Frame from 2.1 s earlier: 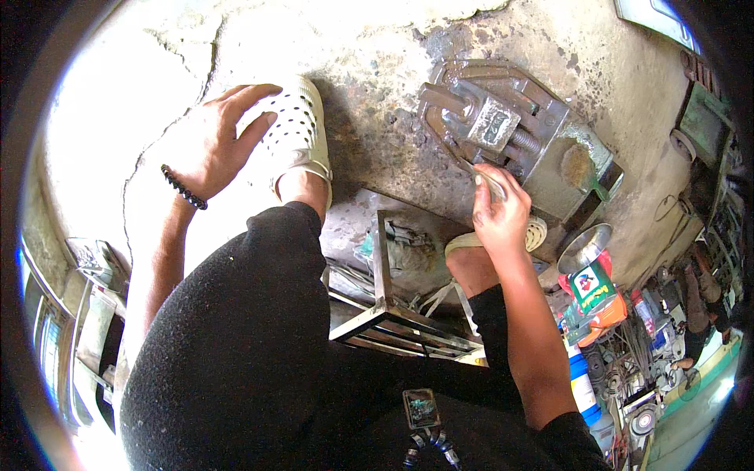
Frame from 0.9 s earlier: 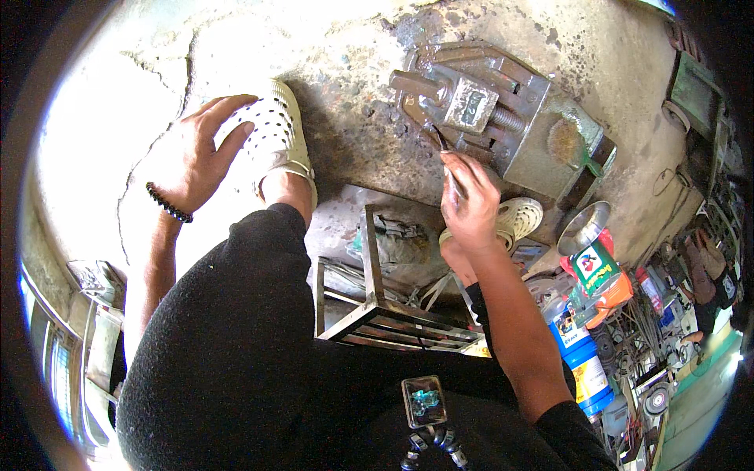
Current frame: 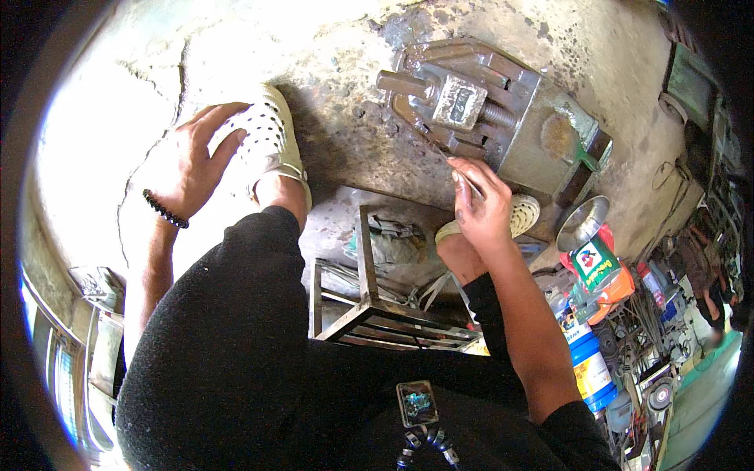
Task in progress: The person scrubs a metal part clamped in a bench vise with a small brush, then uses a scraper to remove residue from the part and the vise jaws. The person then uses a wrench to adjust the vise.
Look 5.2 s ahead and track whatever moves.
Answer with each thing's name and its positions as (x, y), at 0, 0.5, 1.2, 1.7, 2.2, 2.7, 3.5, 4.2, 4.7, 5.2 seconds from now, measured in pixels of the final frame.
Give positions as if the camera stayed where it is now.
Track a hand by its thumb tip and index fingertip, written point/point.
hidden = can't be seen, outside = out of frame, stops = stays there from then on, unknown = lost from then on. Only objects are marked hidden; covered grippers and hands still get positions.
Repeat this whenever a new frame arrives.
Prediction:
flat metal scraper blade: (461, 173) (434, 199) (625, 280) (552, 244) (554, 220) (538, 215) (501, 198) (494, 194) (500, 209) (483, 198)
left hand: (241, 131)/(246, 104) (239, 131)/(245, 104) (546, 125)/(572, 104) (609, 146)/(621, 127) (555, 210)/(567, 177) (566, 151)/(574, 112) (457, 18)/outside (427, 14)/outside (435, 16)/outside (424, 5)/outside
right hand: (461, 178)/(453, 159) (429, 203)/(424, 172) (625, 276)/(629, 268) (558, 247)/(554, 242) (547, 222)/(557, 215) (528, 221)/(540, 212) (499, 205)/(509, 189) (497, 198)/(501, 181) (495, 221)/(507, 201) (482, 208)/(488, 183)

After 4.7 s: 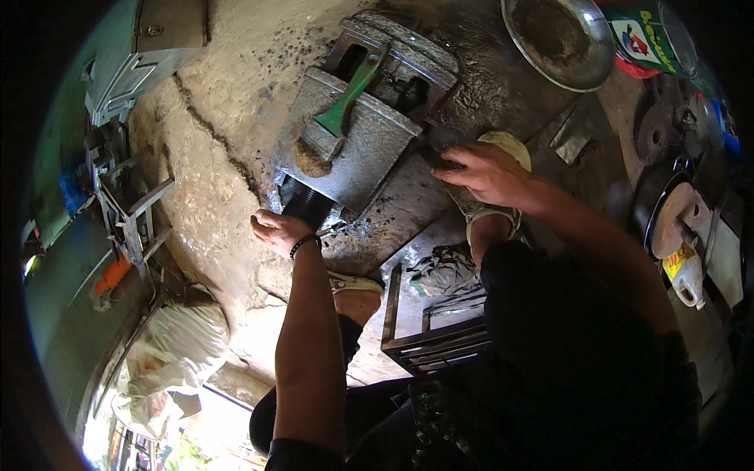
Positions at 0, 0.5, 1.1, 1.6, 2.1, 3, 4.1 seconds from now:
flat metal scraper blade: (448, 179) (442, 180) (450, 177) (441, 182) (439, 176) (428, 156) (432, 168)
right hand: (467, 185)/(434, 172) (456, 183)/(425, 169) (444, 179)/(445, 156) (443, 182)/(435, 169) (444, 179)/(436, 165) (444, 169)/(427, 145) (426, 179)/(416, 167)

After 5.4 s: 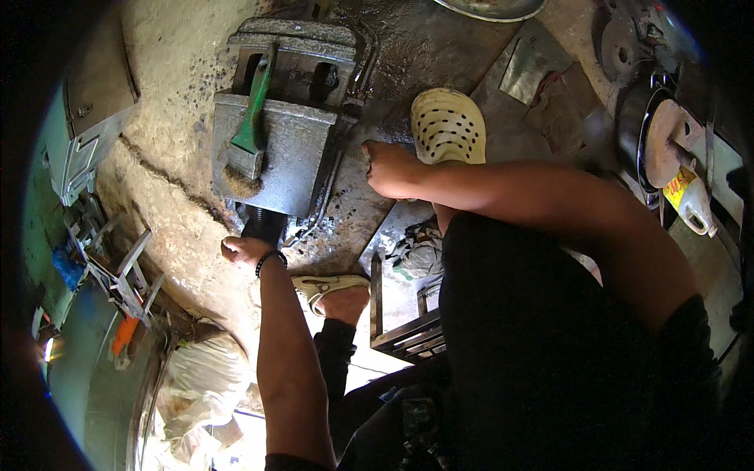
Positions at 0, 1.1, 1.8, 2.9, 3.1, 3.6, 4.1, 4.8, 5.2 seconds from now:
flat metal scraper blade: (363, 154) (360, 169) (353, 169) (361, 190) (344, 184) (364, 159) (357, 152) (344, 165) (353, 179)
right hand: (369, 167)/(346, 148) (366, 187)/(356, 172) (377, 184)/(364, 169) (378, 199)/(380, 192) (364, 197)/(367, 197) (399, 166)/(381, 153) (382, 176)/(373, 166) (377, 184)/(377, 177) (366, 198)/(356, 189)

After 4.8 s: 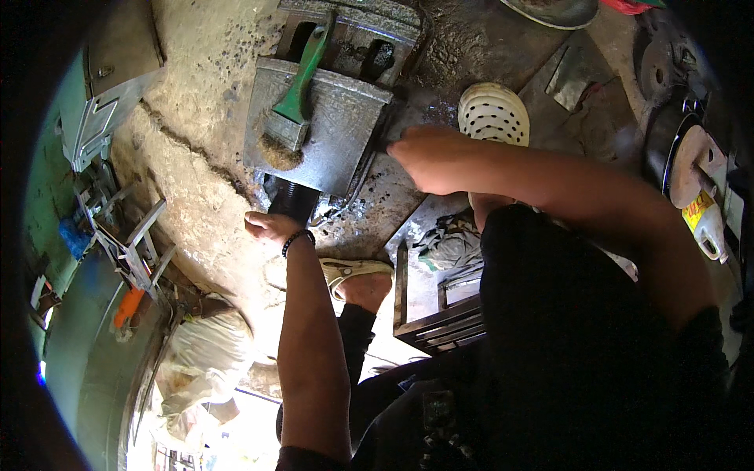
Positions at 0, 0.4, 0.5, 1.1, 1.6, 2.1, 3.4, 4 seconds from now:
flat metal scraper blade: (385, 147) (394, 163) (397, 166) (419, 166) (435, 167) (447, 124) outside (463, 5)
left hand: (245, 215)/(249, 216) (244, 213)/(247, 215) (244, 213)/(246, 215) (375, 193)/(356, 185) (347, 169)/(344, 180) (345, 167)/(344, 182) (384, 217)/(376, 214) (400, 165)/(352, 169)
right hand: (418, 171)/(417, 164) (406, 183)/(395, 173) (409, 182)/(396, 176) (435, 165)/(410, 167) (451, 170)/(427, 168) (462, 128)/(442, 121) outside (453, 8)/(442, 0)

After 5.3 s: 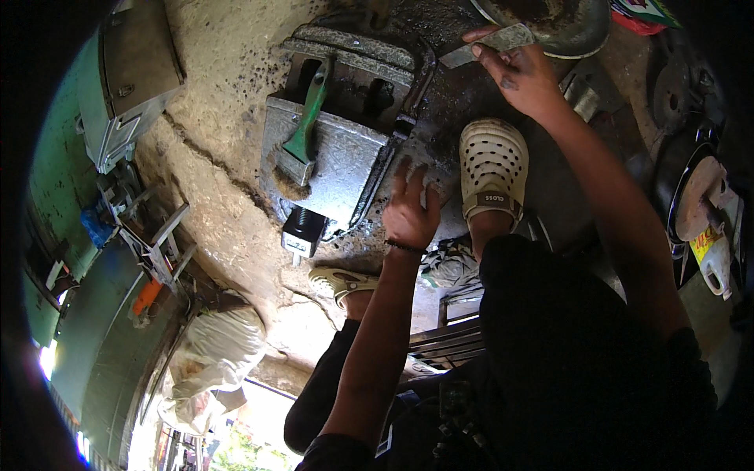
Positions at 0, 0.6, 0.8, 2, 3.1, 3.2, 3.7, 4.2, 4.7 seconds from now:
flat metal scraper blade: (487, 46) (490, 51) (476, 66) (450, 137) (459, 122) (455, 114) (455, 116) (586, 83) (631, 54)
left hand: (430, 187)/(423, 166) (421, 186)/(420, 172) (406, 203)/(401, 194) (264, 212)/(256, 212) (264, 209)/(259, 210) (265, 209)/(260, 210) stops
right hand: (477, 51)/(469, 42) (479, 56)/(471, 46) (461, 68)/(454, 56) (432, 132)/(426, 126) (436, 119)/(431, 103) (435, 119)/(432, 102) (446, 112)/(434, 100) (549, 74)/(543, 68) (628, 59)/(617, 51)

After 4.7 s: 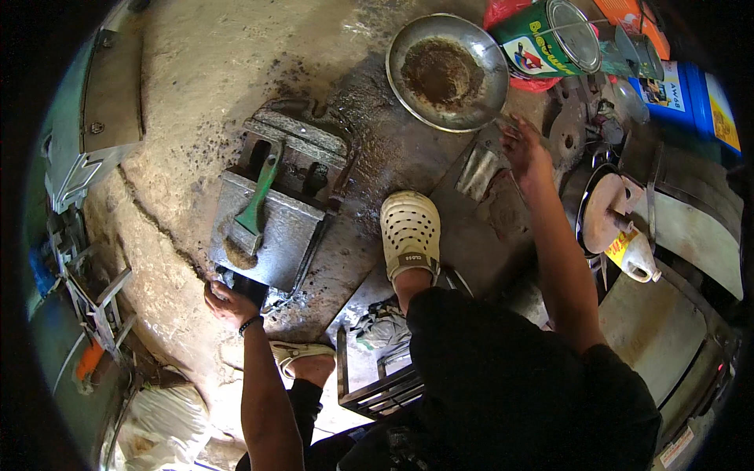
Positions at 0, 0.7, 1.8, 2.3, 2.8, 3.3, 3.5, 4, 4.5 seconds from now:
flat metal scraper blade: (507, 125) (413, 77) stops
green-handled paintbrush: (252, 213) (252, 213) (252, 213) (252, 213) (236, 213) (232, 246) stops
dark sandpaper sheet: (479, 171) (483, 168) (427, 102) (416, 94) (414, 104) (280, 193) (273, 196) (273, 175) (250, 177)
left hand: (213, 280)/(208, 281) (216, 280)/(210, 281) (219, 280)/(212, 279) (210, 287)/(197, 285) (253, 219)/(234, 215) (201, 245)/(191, 243) (208, 305)/(203, 300) (239, 372)/(222, 363) (265, 370)/(251, 358)
right hand: (522, 119)/(513, 114) (471, 173)/(503, 161) (454, 110)/(440, 89) (440, 95)/(425, 75) (443, 119)/(428, 91) (323, 192)/(276, 182) (325, 192)/(280, 185) (313, 182)/(288, 163) (280, 201)/(260, 161)

